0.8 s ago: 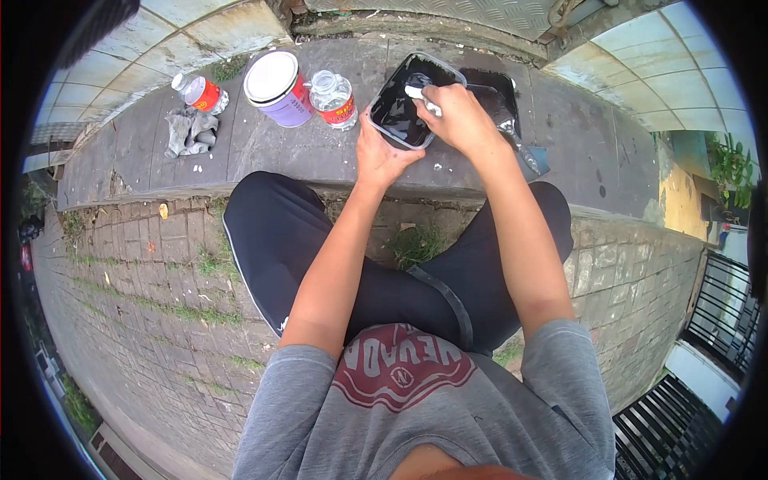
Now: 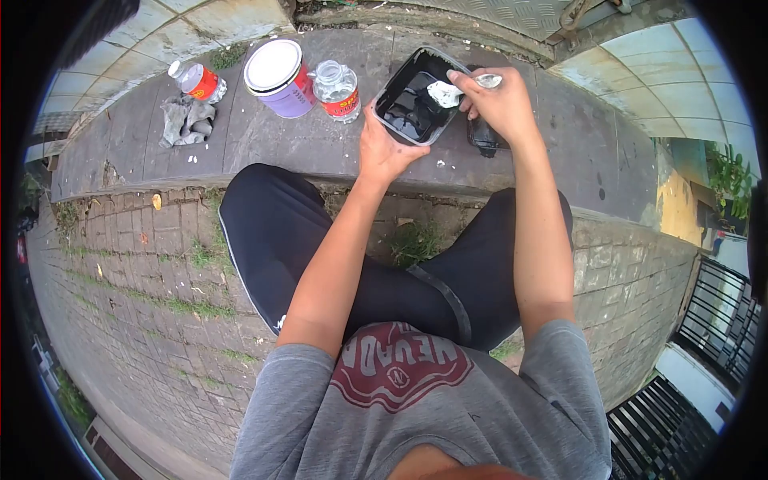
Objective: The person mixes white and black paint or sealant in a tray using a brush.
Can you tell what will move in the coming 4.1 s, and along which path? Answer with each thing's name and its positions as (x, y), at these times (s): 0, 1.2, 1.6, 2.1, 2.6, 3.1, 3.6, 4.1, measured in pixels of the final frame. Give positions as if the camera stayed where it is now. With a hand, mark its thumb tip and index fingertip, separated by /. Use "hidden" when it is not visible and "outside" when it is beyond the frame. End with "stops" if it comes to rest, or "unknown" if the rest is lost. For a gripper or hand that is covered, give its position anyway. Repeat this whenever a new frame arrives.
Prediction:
small white-coated brush: (463, 88) (442, 112) (458, 85) (451, 86) (437, 97) (438, 94) (450, 84) (430, 103)
right hand: (449, 77)/(459, 91) (435, 110)/(441, 113) (453, 89)/(456, 83) (449, 92)/(453, 81) (427, 86)/(440, 95) (433, 81)/(434, 92) (443, 73)/(444, 82) (420, 94)/(426, 102)

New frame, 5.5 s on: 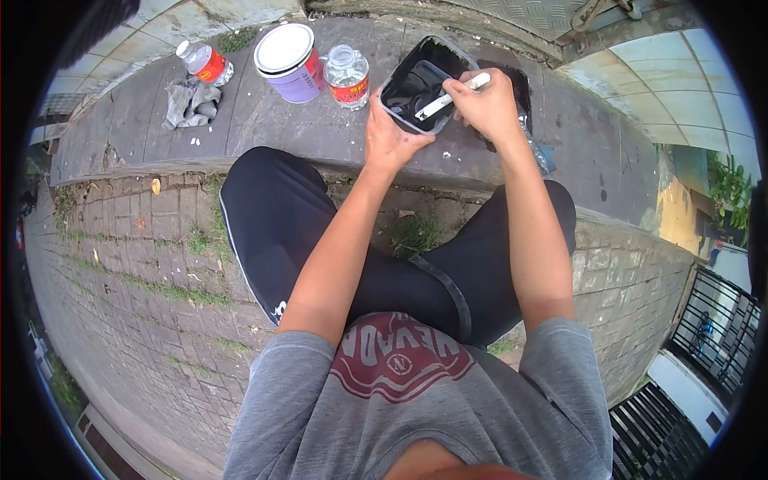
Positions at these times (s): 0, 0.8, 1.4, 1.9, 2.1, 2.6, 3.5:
small white-coated brush: (450, 97) (459, 85) (452, 94) (473, 77) (480, 77) (478, 73) (452, 68)
right hand: (444, 82)/(455, 95) (449, 80)/(457, 83) (446, 85)/(452, 90) (467, 76)/(473, 74) (471, 74)/(478, 73) (471, 74)/(478, 68) (447, 73)/(452, 62)

